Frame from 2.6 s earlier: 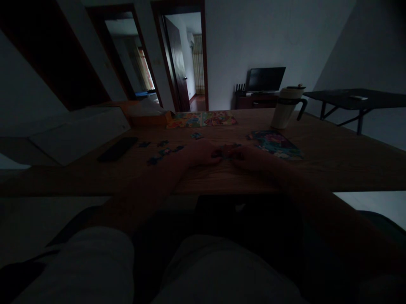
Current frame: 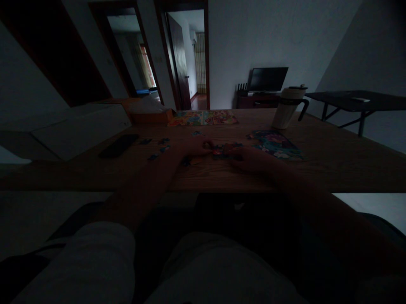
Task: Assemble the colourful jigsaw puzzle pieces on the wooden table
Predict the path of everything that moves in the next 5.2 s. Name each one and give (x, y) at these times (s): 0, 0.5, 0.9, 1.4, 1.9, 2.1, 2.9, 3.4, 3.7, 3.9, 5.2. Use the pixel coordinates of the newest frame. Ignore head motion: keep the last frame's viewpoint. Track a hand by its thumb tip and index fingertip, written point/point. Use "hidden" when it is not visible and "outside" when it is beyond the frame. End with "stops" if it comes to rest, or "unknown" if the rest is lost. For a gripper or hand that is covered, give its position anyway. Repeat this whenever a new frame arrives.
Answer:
pink and blue jigsaw piece: (209, 147) (211, 146) (209, 144) (215, 150) (216, 151) (216, 150) hidden hidden (214, 148) stops
left hand: (213, 153)/(214, 149) (215, 153)/(217, 146) (209, 151)/(211, 140) (219, 161)/(222, 147) (216, 161)/(221, 151) (215, 158)/(220, 152) (218, 151)/(222, 148) (216, 149)/(217, 140) (209, 147)/(209, 136) (212, 145)/(212, 137) (216, 145)/(218, 145)
right hand: (231, 162)/(222, 158) (231, 161)/(224, 158) (231, 162)/(223, 157) (233, 162)/(222, 156) (234, 162)/(222, 157) (233, 162)/(222, 157) (233, 162)/(223, 156) (233, 162)/(223, 157) (232, 162)/(224, 158) (233, 162)/(224, 158) (234, 148)/(237, 138)

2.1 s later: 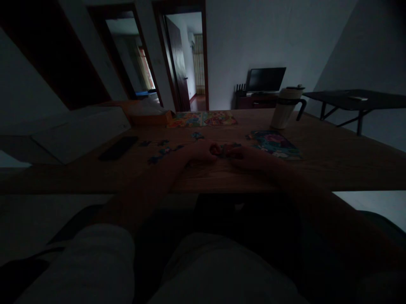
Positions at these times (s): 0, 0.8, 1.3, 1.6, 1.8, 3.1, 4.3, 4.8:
left hand: (215, 159)/(220, 153) (218, 151)/(221, 149) (215, 150)/(217, 141) (209, 147)/(209, 137) (211, 146)/(211, 138) (216, 146)/(217, 146) (206, 146)/(213, 147) (208, 141)/(210, 140)
right hand: (233, 162)/(222, 158) (232, 162)/(222, 157) (232, 162)/(223, 158) (232, 162)/(224, 159) (232, 162)/(223, 159) (233, 148)/(236, 138) (236, 147)/(235, 143) (237, 146)/(235, 142)

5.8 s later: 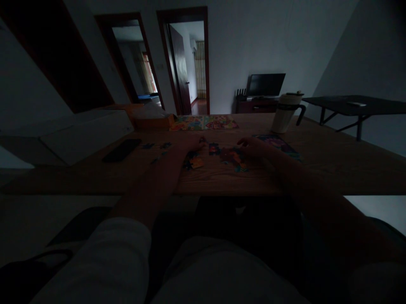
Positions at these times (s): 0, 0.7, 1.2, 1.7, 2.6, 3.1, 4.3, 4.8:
dark multicoloured jigsaw piece: (166, 145) (166, 145) (166, 145) (166, 145) (166, 145) (164, 146) (220, 136) (224, 144)
left hand: (206, 144)/(205, 141) (204, 139)/(205, 132) (187, 122)/(186, 118) unknown

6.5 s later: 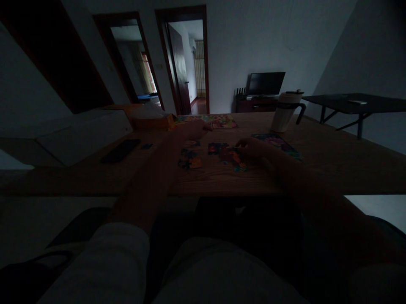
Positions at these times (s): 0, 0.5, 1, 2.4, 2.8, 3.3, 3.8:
dark blue jigsaw piece: (155, 163) (155, 163) (158, 161) (231, 142) (230, 142) (228, 146) (227, 146)
left hand: (206, 134)/(212, 133) (159, 152)/(157, 147) (161, 165)/(161, 160) (228, 141)/(224, 141) (227, 142)/(225, 140) (226, 151)/(229, 143) (226, 150)/(229, 142)
right hand: (238, 150)/(236, 148) (239, 151)/(237, 148) (238, 150)/(237, 149) (234, 143)/(232, 147) (233, 145)/(229, 148) stops

